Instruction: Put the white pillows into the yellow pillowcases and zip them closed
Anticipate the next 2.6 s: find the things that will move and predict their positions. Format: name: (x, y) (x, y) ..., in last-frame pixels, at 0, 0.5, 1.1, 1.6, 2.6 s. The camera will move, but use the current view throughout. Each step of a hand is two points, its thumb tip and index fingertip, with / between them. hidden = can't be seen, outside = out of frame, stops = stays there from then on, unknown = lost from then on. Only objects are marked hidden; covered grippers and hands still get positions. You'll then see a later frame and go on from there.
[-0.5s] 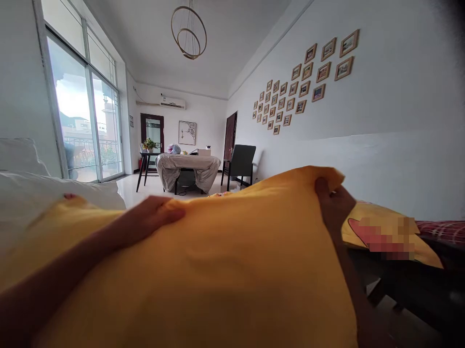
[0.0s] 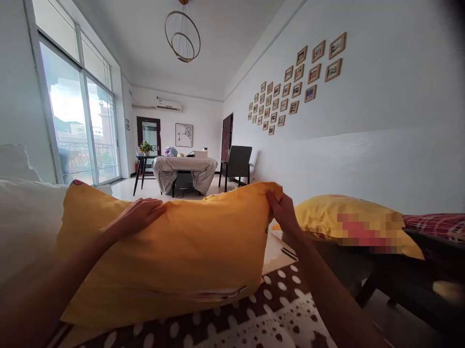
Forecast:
left hand: (164, 205)/(154, 216) (252, 211)/(244, 211) (241, 214)/(234, 219) (244, 211)/(228, 217) (210, 206)/(196, 215)
right hand: (269, 190)/(272, 200) (276, 197)/(274, 205) (275, 203)/(279, 215) (268, 201)/(268, 210) (256, 192)/(258, 203)

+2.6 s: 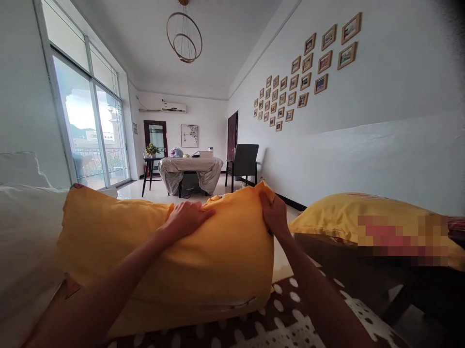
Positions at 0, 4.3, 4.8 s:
yellow pillowcase with white pillow: (174, 259) (85, 287) (72, 290)
left hand: (212, 209)/(198, 218) (201, 288)/(204, 294) (218, 269)/(216, 262)
right hand: (263, 193)/(266, 205) (202, 291)/(201, 292) (210, 279)/(210, 283)

